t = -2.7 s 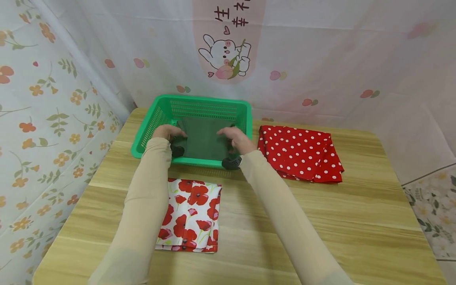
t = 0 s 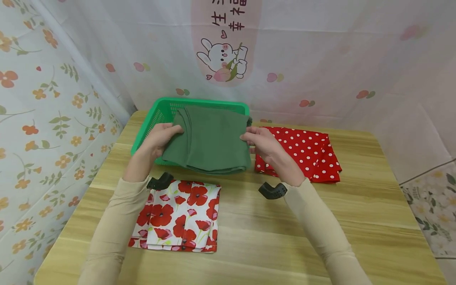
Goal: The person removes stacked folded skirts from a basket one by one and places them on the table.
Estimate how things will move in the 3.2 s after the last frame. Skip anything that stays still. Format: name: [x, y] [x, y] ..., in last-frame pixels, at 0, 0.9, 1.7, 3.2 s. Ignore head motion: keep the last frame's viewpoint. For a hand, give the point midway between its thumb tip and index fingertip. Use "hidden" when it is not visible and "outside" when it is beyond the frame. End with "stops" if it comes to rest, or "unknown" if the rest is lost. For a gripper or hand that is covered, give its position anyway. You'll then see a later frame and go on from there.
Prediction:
folded dark green skirt: [210, 139] [238, 166] [274, 199] [287, 221]
left hand: [185, 132] [211, 158] [244, 192] [255, 220]
right hand: [242, 135] [275, 165] [314, 201] [325, 220]

